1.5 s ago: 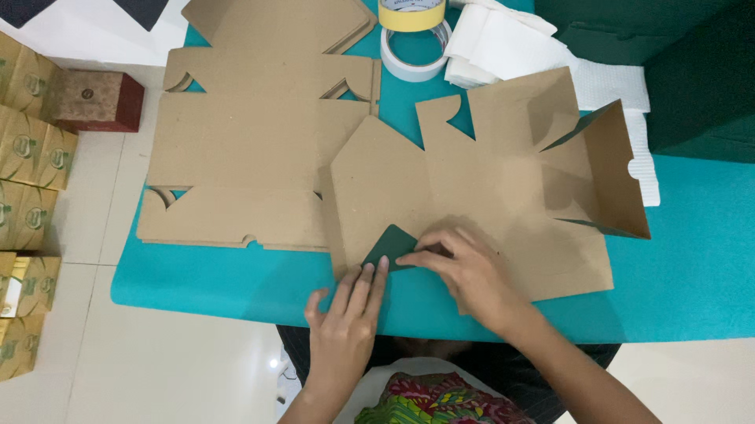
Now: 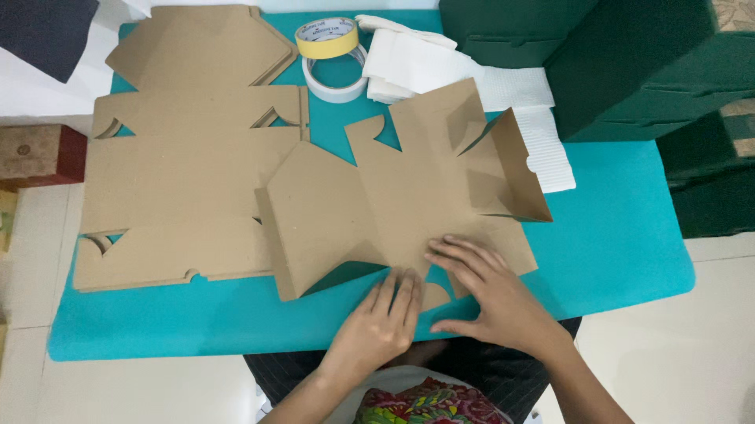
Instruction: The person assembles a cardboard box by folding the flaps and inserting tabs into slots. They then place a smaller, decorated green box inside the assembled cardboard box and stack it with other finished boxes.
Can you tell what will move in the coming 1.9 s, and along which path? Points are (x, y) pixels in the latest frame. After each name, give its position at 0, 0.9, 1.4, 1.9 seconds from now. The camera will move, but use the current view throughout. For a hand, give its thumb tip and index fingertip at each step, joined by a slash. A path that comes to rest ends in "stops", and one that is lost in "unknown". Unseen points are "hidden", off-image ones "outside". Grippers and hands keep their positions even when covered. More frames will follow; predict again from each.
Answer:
brown and green cardboard box blank: (407, 203) (407, 230) stops
left hand: (418, 306)/(418, 277) (354, 289)/(365, 284) (379, 326)/(387, 297) (387, 292)/(382, 280)
right hand: (428, 330)/(422, 255) (410, 349)/(406, 281) (422, 313)/(408, 288) (408, 281)/(430, 252)

